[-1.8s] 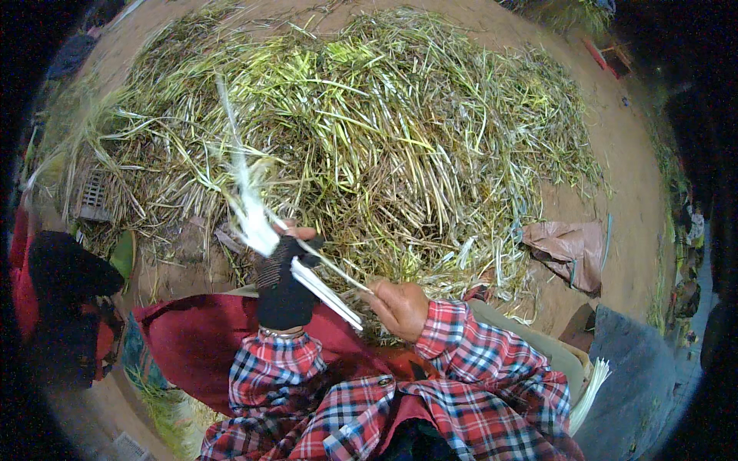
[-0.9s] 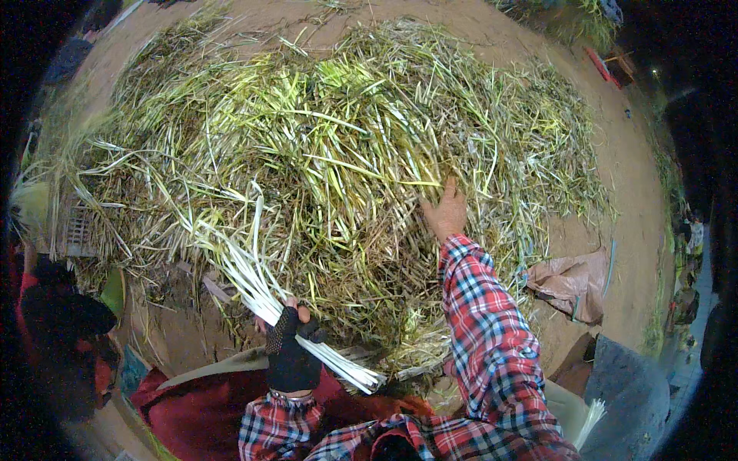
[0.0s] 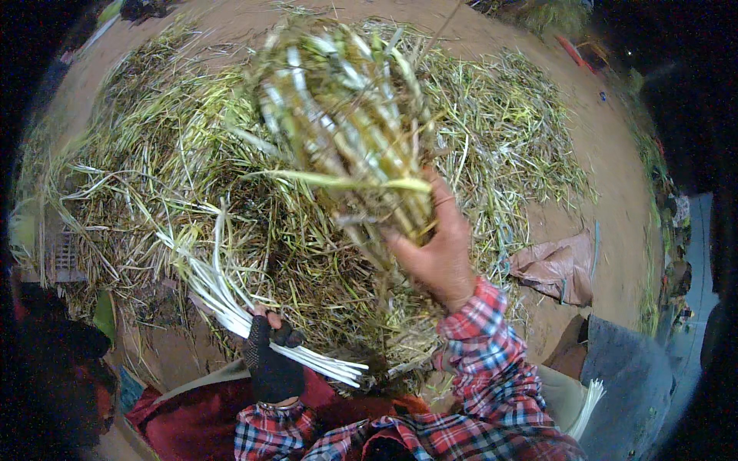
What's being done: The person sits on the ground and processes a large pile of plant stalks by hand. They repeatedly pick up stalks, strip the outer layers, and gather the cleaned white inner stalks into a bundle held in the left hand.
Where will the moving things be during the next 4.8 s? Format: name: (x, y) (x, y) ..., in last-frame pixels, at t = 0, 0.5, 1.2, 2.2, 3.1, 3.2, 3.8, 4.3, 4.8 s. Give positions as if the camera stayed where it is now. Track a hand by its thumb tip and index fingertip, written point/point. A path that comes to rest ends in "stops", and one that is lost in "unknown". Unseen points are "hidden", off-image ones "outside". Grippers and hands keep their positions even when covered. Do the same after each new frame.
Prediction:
bundle of peeled white stalks: (261, 332) (260, 337) (282, 361) (291, 333) (306, 335) (318, 333) (289, 327) (314, 334) (262, 301)
clump of unpeeled stalks: (346, 133) (331, 203) stops
single plant stalk: hidden (378, 191) (414, 243) (320, 306) (330, 300) (346, 297) (313, 285) (390, 282) (444, 282)
left hand: (260, 315)/(261, 311) (252, 316)/(261, 321) (273, 326)/(282, 312) (328, 329)/(316, 321) (342, 327)/(330, 322) (354, 328)/(341, 324) (323, 315)/(311, 317) (348, 333)/(335, 322) (276, 318)/(272, 308)
right hand: (389, 229)/(421, 174) (397, 228)/(401, 221) (458, 319)/(451, 297) (394, 339)/(392, 319) (464, 291)/(469, 282) (413, 300)/(414, 286) (408, 311)/(414, 310) (391, 300)/(385, 301) (567, 247)/(563, 252)

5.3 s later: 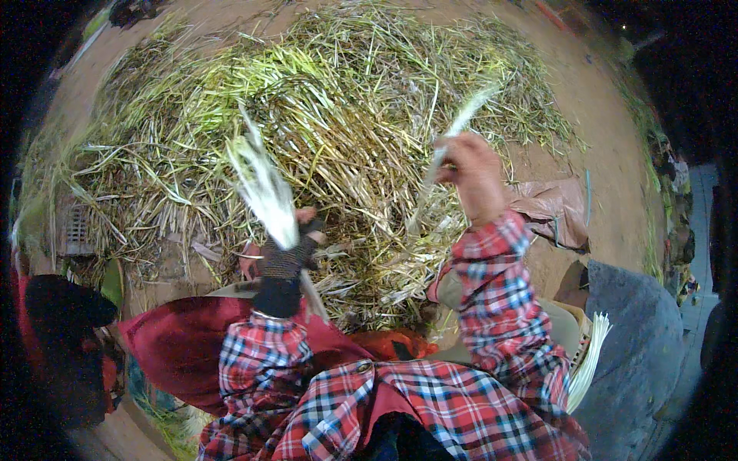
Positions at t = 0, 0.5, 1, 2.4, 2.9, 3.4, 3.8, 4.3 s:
bundle of peeled white stalks: (284, 236) (269, 248) (233, 241) (269, 239) (274, 234) (269, 239) (256, 243) (297, 239)
single plant stalk: (444, 148) (279, 235) hidden hidden hidden hidden hidden hidden
single plant stalk: hidden hidden hidden (403, 130) (417, 107) (378, 164) (333, 196) (307, 205)
left hand: (317, 238)/(307, 217) (271, 223)/(278, 221) (223, 222)/(237, 214) (274, 214)/(274, 213) (282, 212)/(282, 211) (278, 215)/(274, 211) (273, 219)/(268, 220) (324, 234)/(314, 230)
right hand: (449, 142)/(444, 143) (320, 262)/(310, 245) (384, 158)/(386, 152) (433, 157)/(437, 143) (475, 142)/(472, 143) (434, 220)/(420, 189) (384, 254)/(372, 232) (343, 237)/(343, 221)

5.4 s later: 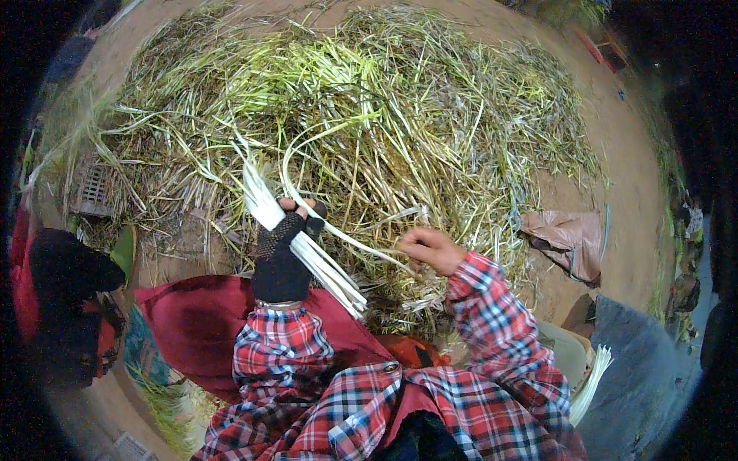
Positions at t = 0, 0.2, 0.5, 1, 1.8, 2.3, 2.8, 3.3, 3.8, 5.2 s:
bundle of peeled white stalks: (291, 236) (279, 236) (294, 238) (296, 235) (329, 230) (316, 230) (354, 231) (331, 229) (316, 228) (292, 227)
single plant stalk: (307, 210) (302, 213) (314, 209) (316, 210) (345, 243) hidden hidden hidden hidden hidden
single plant stalk: hidden hidden hidden hidden hidden (409, 159) (375, 198) (349, 200) (339, 195) (323, 222)
left hand: (300, 216)/(294, 203) (290, 214)/(283, 202) (314, 220)/(302, 207) (312, 218)/(304, 199) (331, 220)/(335, 210) (317, 204)/(328, 200) (383, 234)/(374, 230) (355, 220)/(343, 210) (337, 217)/(326, 211) (296, 208)/(299, 200)
right hand: (408, 248)/(407, 251) (470, 245)/(467, 240) (372, 226)/(362, 202) (399, 254)/(388, 254) (374, 274)/(375, 255) (432, 205)/(436, 203) (398, 255)/(403, 252) (466, 227)/(467, 228) (401, 247)/(398, 233) (400, 251)/(397, 231)

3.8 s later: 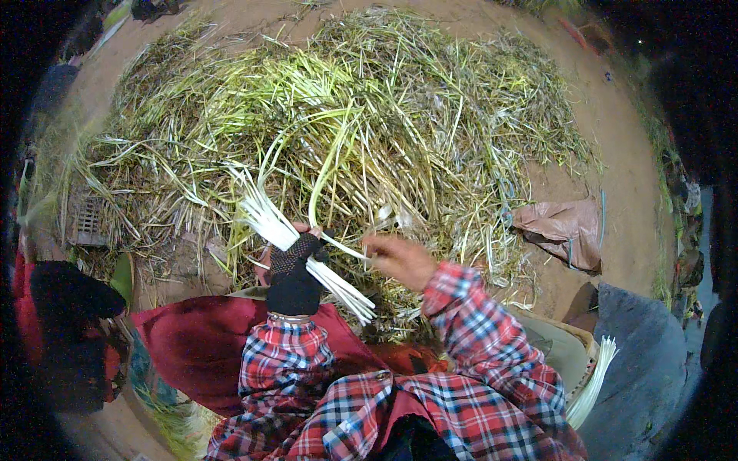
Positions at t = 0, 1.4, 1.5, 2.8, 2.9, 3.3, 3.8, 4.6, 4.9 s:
bundle of peeled white stalks: (294, 248) (272, 249) (271, 247) (276, 232) (287, 230) (299, 238) (281, 240) (285, 243) (276, 246)
single plant stalk: (314, 213) (301, 241) (303, 241) hidden hidden hidden hidden hidden hidden
single plant stalk: hidden hidden hidden (329, 186) (312, 199) (326, 214) (301, 218) (304, 223) (314, 235)
left hand: (313, 236)/(303, 230) (273, 231)/(276, 221) (269, 230)/(273, 220) (300, 217)/(298, 218) (310, 219)/(307, 217) (324, 232)/(318, 227) (304, 226)/(293, 223) (305, 229)/(294, 222) (289, 230)/(279, 221)
right hand: (384, 258)/(382, 243) (382, 262)/(378, 243) (371, 269)/(371, 255) (342, 232)/(346, 224) (342, 254)/(343, 245) (344, 252)/(347, 244) (413, 262)/(416, 260) (365, 271)/(369, 273) (447, 272)/(441, 269)

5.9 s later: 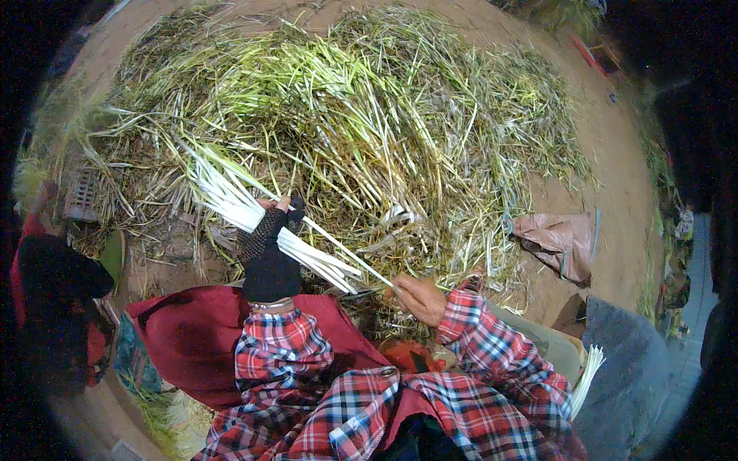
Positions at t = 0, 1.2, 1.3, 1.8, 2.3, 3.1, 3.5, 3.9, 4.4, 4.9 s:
bundle of peeled white stalks: (268, 233) (306, 227) (309, 226) (314, 224) (315, 232) (327, 238) (339, 241) (337, 243) (331, 242) (314, 241)
single plant stalk: hidden (395, 149) (391, 142) (404, 138) (371, 198) (344, 217) (360, 222) (358, 222) (352, 225) (336, 225)
left hand: (285, 211)/(272, 203) (315, 211)/(316, 209) (321, 211)/(322, 209) (326, 210)/(328, 208) (339, 213)/(330, 215) (357, 231)/(341, 226) (372, 243)/(358, 237) (367, 242)/(356, 233) (353, 237)/(346, 229) (334, 228)/(327, 221)
right hand: (391, 288)/(388, 291) (416, 191)/(416, 185) (405, 175)/(409, 172) (436, 176)/(435, 172) (408, 245)/(411, 239) (388, 252)/(384, 241) (370, 225)/(369, 227) (376, 228)/(379, 231) (374, 234)/(371, 217) (398, 245)/(400, 242)

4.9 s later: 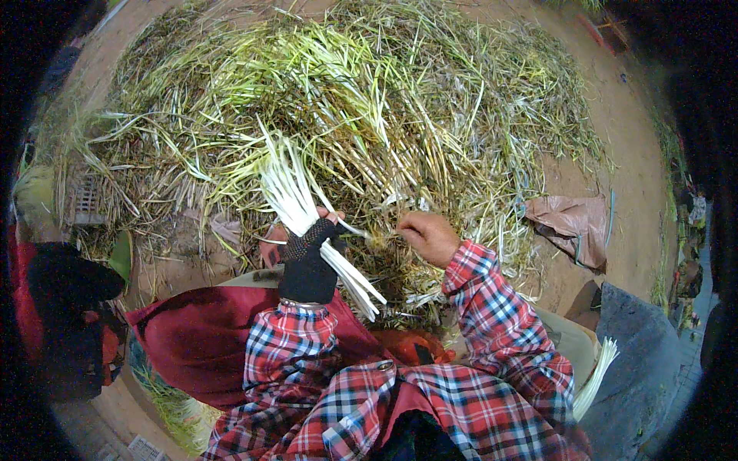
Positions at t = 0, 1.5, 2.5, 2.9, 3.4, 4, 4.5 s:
bundle of peeled white stalks: (311, 233) (234, 241) (235, 248) (305, 263) (320, 268) (263, 252) (278, 232)
single plant stalk: (334, 214) (311, 223) (282, 231) (350, 249) (341, 266) (306, 248) hidden
left hand: (331, 219)/(324, 211) (231, 229)/(225, 209) (237, 224)/(234, 216) (326, 257)/(318, 240) (335, 260)/(343, 260) (267, 227)/(276, 220) (293, 214)/(294, 210)
right hand: (403, 232)/(405, 230) (423, 243)/(415, 232) (365, 279)/(359, 279) (355, 286)/(351, 287) (363, 302)/(361, 300) (407, 318)/(407, 307) (432, 225)/(435, 222)

